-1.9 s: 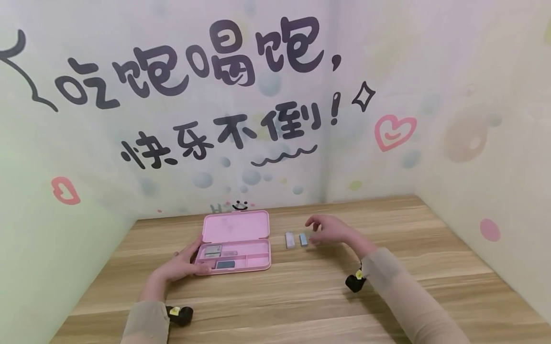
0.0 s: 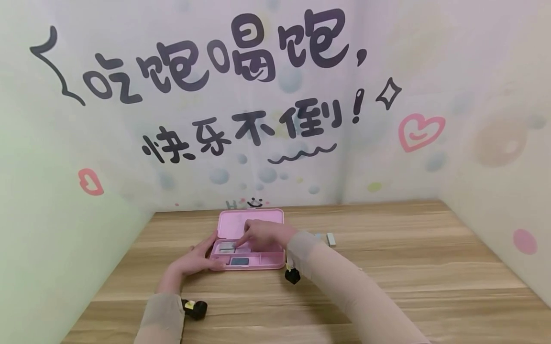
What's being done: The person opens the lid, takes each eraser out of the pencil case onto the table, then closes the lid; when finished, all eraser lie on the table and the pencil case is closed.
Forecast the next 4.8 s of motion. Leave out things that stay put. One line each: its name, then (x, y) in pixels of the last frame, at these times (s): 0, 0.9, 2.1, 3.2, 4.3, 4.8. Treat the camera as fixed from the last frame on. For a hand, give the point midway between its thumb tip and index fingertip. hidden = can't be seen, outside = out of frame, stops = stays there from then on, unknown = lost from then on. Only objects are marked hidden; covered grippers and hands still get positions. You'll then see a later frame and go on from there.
light purple eraser: (244, 249) (244, 249) (270, 225) (322, 224) (344, 231) (344, 236)
right hand: (242, 246) (244, 247) (270, 227) (321, 225) (344, 232) (343, 237)

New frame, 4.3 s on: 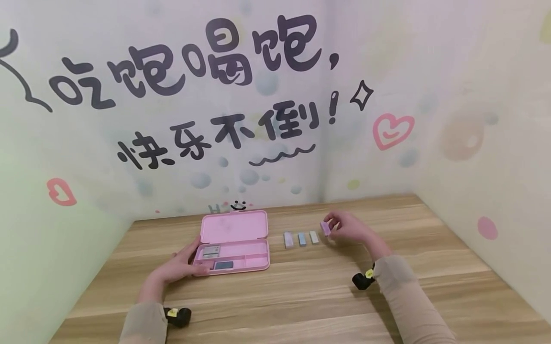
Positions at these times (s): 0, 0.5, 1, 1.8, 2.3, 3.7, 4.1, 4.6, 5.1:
right hand: (325, 230) (325, 234) (324, 235) (324, 233) (296, 238) (227, 258) (225, 263) (226, 264) (228, 260)

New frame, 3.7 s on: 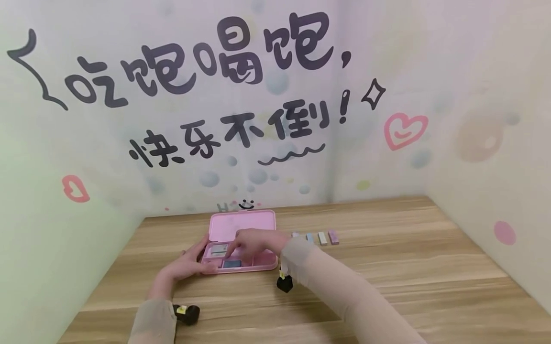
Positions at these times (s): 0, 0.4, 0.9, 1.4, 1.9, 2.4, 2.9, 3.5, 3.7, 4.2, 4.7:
dark blue eraser: (232, 264) (232, 263) (233, 263) (235, 259) (247, 245) (269, 245) (289, 245) (297, 253) (298, 255) (300, 258) (301, 259)
right hand: (235, 257) (234, 262) (234, 263) (236, 259) (247, 244) (270, 244) (289, 246) (298, 255) (299, 257) stops

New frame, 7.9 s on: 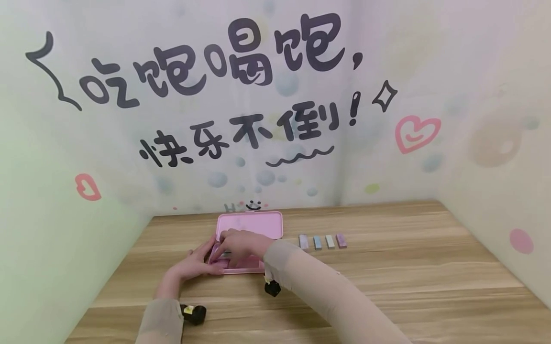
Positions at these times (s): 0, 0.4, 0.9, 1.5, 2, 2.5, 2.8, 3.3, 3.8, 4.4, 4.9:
pink eraser: (220, 265) (221, 264) (222, 264) (229, 255) (256, 245) (281, 247) (299, 251) (319, 257) (322, 260) stops
right hand: (220, 266) (219, 265) (220, 264) (231, 254) (255, 245) (280, 246) (297, 251) (318, 257) (321, 262) stops

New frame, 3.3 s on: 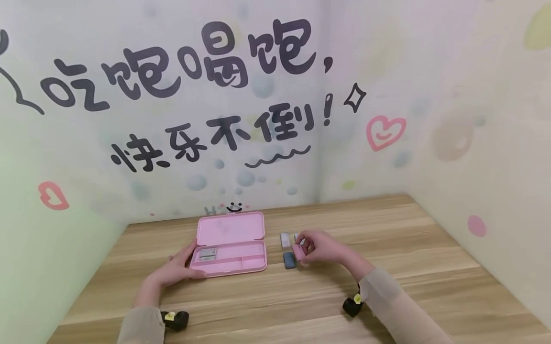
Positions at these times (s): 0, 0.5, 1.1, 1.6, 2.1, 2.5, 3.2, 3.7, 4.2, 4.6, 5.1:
right hand: (298, 253) (302, 258) (302, 259) (301, 260) (300, 257) (292, 247) (246, 236) (221, 242) (210, 249) (205, 258) (206, 257)

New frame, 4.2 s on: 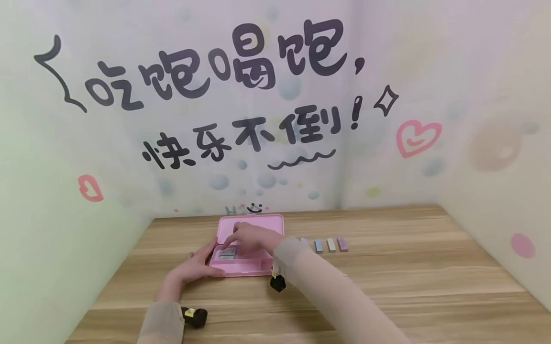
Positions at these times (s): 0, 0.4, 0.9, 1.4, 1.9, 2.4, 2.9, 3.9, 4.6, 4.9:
gray-green eraser: (228, 251) (227, 251) (228, 251) (238, 245) (286, 239) (317, 251) (320, 254) (332, 258) (337, 262) (337, 262)
right hand: (230, 249) (225, 257) (226, 257) (237, 246) (285, 239) (317, 252) (319, 255) (333, 258) (337, 262) (337, 263)

